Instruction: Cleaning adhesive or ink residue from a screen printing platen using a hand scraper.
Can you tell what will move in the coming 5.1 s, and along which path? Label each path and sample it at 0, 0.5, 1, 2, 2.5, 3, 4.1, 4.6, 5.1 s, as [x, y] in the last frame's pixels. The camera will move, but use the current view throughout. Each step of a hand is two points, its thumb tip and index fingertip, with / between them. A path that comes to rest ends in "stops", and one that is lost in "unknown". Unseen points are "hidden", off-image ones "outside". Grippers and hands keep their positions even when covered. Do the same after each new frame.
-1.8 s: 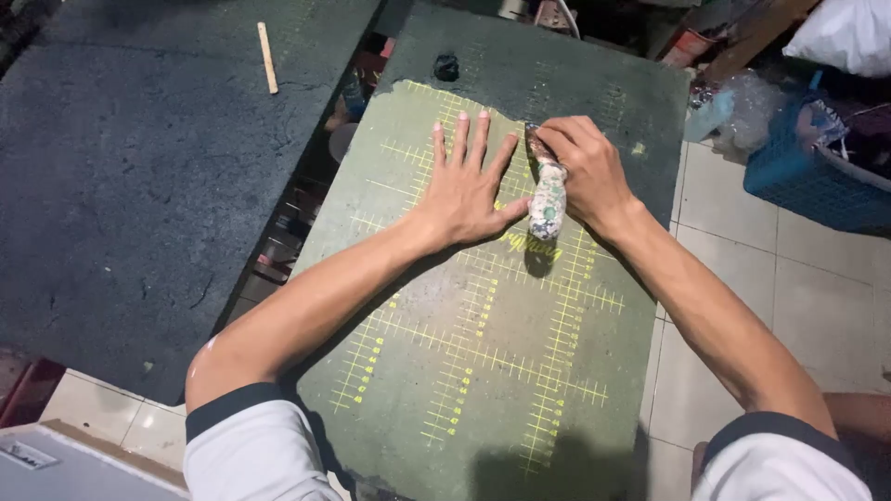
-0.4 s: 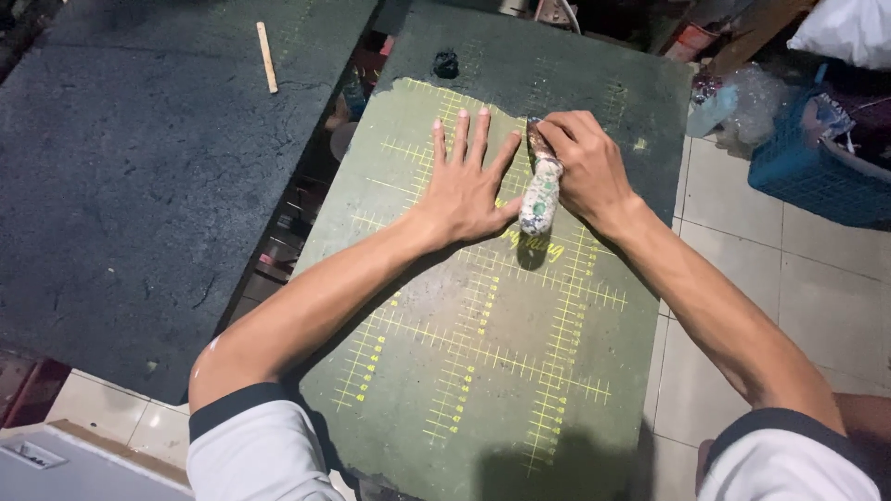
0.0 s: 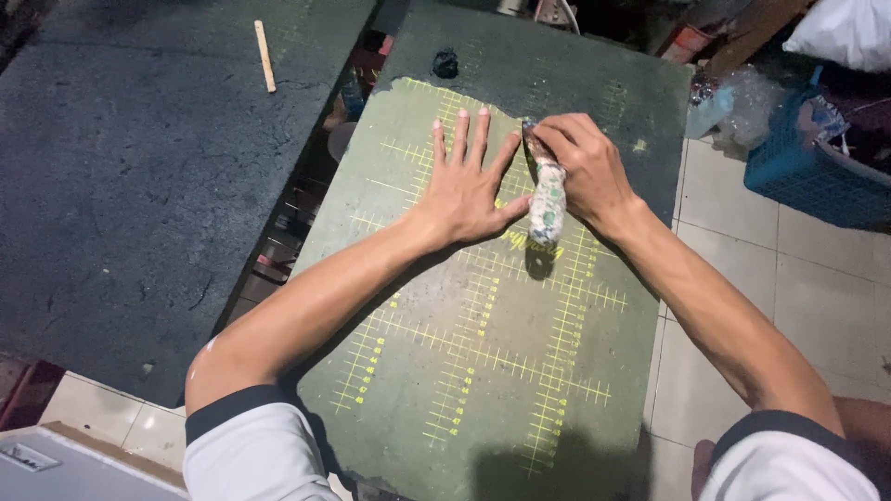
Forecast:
hand scraper with paint-stained white handle: [547, 184] [566, 178] [563, 176] [558, 172] stops

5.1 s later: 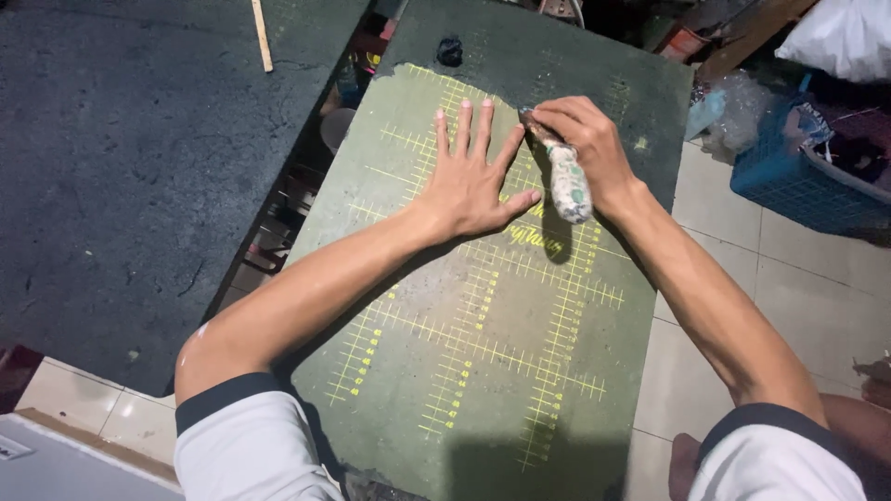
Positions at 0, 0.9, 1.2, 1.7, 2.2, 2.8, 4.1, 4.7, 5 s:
hand scraper with paint-stained white handle: [561, 163] [558, 161] [558, 159] [580, 160] [550, 175] [545, 176] [542, 165] stops
right hand: [537, 134]/[536, 118] [533, 129]/[532, 110] [531, 131]/[531, 115] [547, 115]/[540, 102] [528, 140]/[526, 119] [530, 139]/[526, 124] [524, 130]/[523, 111] stops

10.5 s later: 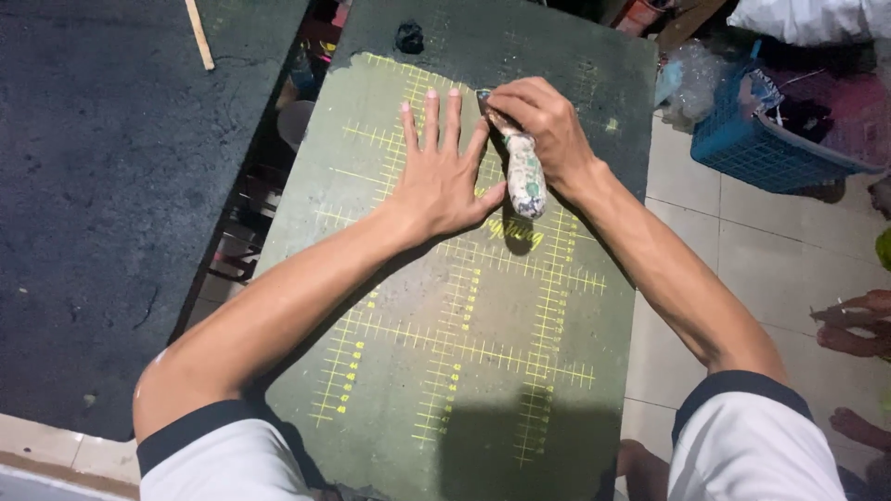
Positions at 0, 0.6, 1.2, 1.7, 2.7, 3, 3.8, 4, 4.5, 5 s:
hand scraper with paint-stained white handle: [518, 152] [519, 148] [521, 147] [517, 148] [521, 143] [518, 145] [513, 143] [510, 141] [505, 145] [502, 137]
right hand: [489, 116]/[490, 100] [490, 112]/[491, 102] [493, 111]/[491, 99] [489, 110]/[491, 97] [484, 166]/[491, 99] [479, 133]/[487, 100] [479, 113]/[478, 95] stops

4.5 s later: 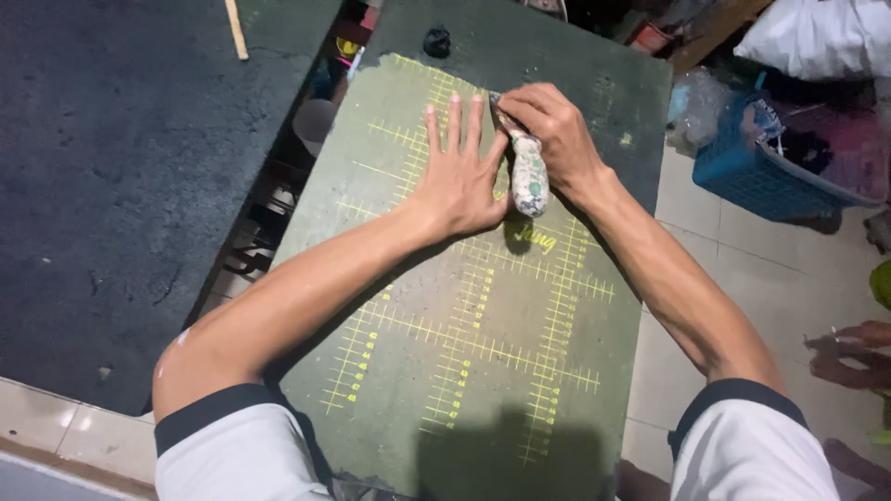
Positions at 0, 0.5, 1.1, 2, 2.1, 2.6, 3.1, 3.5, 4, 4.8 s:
hand scraper with paint-stained white handle: [525, 152] [522, 144] [518, 150] [520, 145] [520, 144] [518, 152] [520, 148] [524, 146] [514, 142] [506, 138]
right hand: [499, 118]/[501, 104] [499, 117]/[497, 100] [500, 118]/[496, 100] [497, 115]/[494, 100] [495, 113]/[492, 96] [495, 121]/[496, 100] [495, 118]/[494, 102] [494, 116]/[491, 99] [488, 107]/[487, 93] [485, 107]/[484, 89]

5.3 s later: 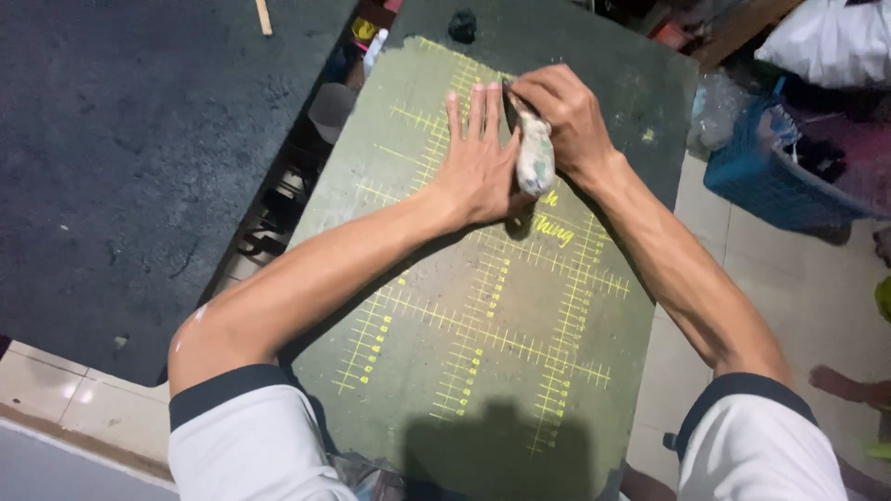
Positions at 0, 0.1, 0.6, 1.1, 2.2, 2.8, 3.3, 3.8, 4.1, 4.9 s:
hand scraper with paint-stained white handle: [532, 135] [533, 132] [532, 132] [535, 129] [531, 120] [536, 128] [528, 121] [533, 127] [519, 120] [619, 74]
left hand: [552, 194]/[526, 104] [553, 186]/[528, 107] [554, 190]/[528, 107] [554, 186]/[529, 107] [557, 181]/[536, 103] [555, 187]/[528, 108] [553, 181]/[532, 102] [554, 186]/[529, 105] [552, 181]/[521, 95] [549, 164]/[528, 108]
right hand: [511, 99]/[516, 86] [513, 93]/[514, 80] [512, 97]/[511, 80] [513, 94]/[516, 83] [508, 90]/[508, 72] [510, 97]/[509, 81] [507, 93]/[505, 76] [506, 96]/[504, 78] [500, 91]/[499, 73] [546, 44]/[547, 32]

